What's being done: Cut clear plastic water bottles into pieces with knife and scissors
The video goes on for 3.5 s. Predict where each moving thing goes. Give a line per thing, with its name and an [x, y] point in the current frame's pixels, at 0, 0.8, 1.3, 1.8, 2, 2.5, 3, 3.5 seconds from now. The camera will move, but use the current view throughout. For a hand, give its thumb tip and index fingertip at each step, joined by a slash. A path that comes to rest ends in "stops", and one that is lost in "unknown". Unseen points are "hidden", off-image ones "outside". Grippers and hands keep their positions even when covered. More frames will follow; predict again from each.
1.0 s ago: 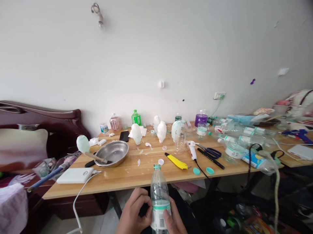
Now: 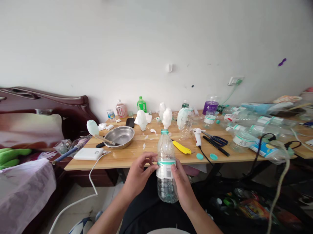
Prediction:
clear plastic water bottle with white and teal label: [167, 168] [165, 176] [161, 180] [161, 181] [159, 184] [166, 177] [167, 177] [162, 190]
left hand: [157, 165]/[157, 156] [159, 169]/[159, 158] [150, 176]/[156, 169] [152, 175]/[155, 179] [151, 179]/[156, 180] [156, 178]/[160, 168] [158, 177]/[161, 175] [151, 196]/[154, 197]
right hand: [172, 163]/[166, 156] [171, 173]/[167, 163] [165, 179]/[164, 171] [166, 175]/[160, 172] [167, 174]/[158, 176] [169, 175]/[167, 168] [167, 176]/[169, 167] [165, 193]/[165, 185]

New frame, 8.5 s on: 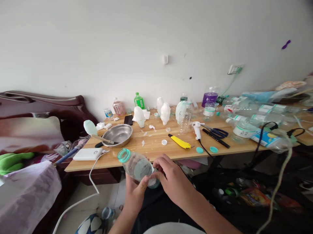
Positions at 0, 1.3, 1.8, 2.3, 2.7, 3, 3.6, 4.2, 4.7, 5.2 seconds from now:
clear plastic water bottle with white and teal label: [139, 168] [135, 168] [138, 178] [140, 174] [143, 176] [144, 177] [142, 179] [144, 179] [145, 179] [139, 173]
left hand: [147, 176]/[139, 162] [130, 164]/[132, 160] [130, 176]/[139, 166] [143, 177]/[138, 166] [142, 175]/[140, 165] [146, 177]/[142, 166] [134, 172]/[138, 166] [147, 177]/[142, 172] [139, 174]/[141, 166] [140, 173]/[138, 164]
right hand: [156, 174]/[157, 174] [151, 197]/[150, 204] [149, 184]/[151, 181] [153, 179]/[154, 185] [153, 180]/[154, 179] [157, 180]/[157, 185] [164, 179]/[162, 179] [160, 181]/[157, 186] [167, 193]/[162, 185] [154, 181]/[155, 180]

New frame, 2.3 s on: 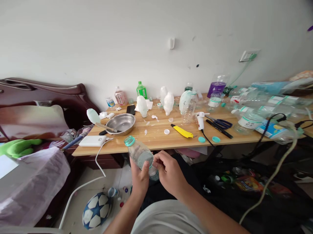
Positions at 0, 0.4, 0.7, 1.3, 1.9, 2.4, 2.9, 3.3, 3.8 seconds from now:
left hand: [146, 160]/[140, 151] [145, 159]/[142, 150] [148, 160]/[144, 151] [136, 156]/[140, 151] [149, 161]/[144, 157] [141, 158]/[143, 152] [142, 157]/[140, 149] [143, 160]/[140, 151] [147, 163]/[142, 154]
right hand: [155, 162]/[156, 167] [155, 163]/[156, 163] [159, 163]/[159, 168] [165, 162]/[164, 163] [161, 164]/[158, 169] [168, 175]/[163, 168] [156, 164]/[156, 163] [158, 162]/[158, 167] [162, 166]/[161, 170]

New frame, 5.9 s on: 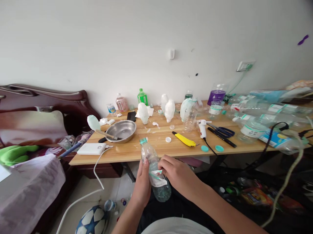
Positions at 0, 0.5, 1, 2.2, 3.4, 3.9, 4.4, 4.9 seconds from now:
clear plastic water bottle with white and teal label: [155, 170] [149, 164] [151, 165] [153, 169] [155, 165] [154, 169] stops
right hand: [163, 169]/[160, 173] [161, 166]/[159, 166] [159, 162]/[157, 166] [160, 168]/[159, 167] [168, 178]/[165, 181] [162, 169]/[162, 164] [155, 164]/[156, 166] [160, 164]/[155, 166]

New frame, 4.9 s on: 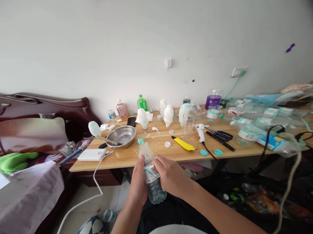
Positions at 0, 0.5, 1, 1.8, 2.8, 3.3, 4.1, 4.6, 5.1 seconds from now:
clear plastic water bottle with white and teal label: [151, 172] [153, 165] [145, 159] [146, 165] [144, 169] [152, 179] [148, 191] [147, 188] [146, 190]
left hand: [144, 155]/[151, 157] [145, 152]/[148, 152] [134, 143]/[142, 143] [139, 150]/[146, 152] [129, 151]/[144, 151] [144, 157]/[152, 164] [138, 170]/[145, 176] [140, 164]/[146, 176] [141, 165]/[154, 170]
right hand: [159, 169]/[155, 171] [162, 173]/[159, 174] [155, 159]/[160, 159] [154, 166]/[153, 168] [174, 177]/[177, 180] [155, 175]/[156, 179] [154, 204]/[154, 201] [155, 192]/[158, 198] [167, 192]/[166, 187]

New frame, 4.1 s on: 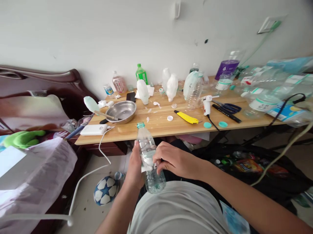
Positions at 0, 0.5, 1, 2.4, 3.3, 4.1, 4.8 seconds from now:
clear plastic water bottle with white and teal label: [149, 159] [149, 157] [147, 158] [148, 150] [151, 123] [155, 118] [148, 117]
left hand: [138, 141]/[146, 146] [140, 135]/[147, 146] [141, 136]/[155, 141] unknown
right hand: [156, 169]/[156, 167] [157, 160]/[159, 165] [170, 160]/[169, 155] [159, 152]/[156, 155] [158, 126]/[154, 127] [161, 122]/[160, 121] [162, 150]/[166, 134]

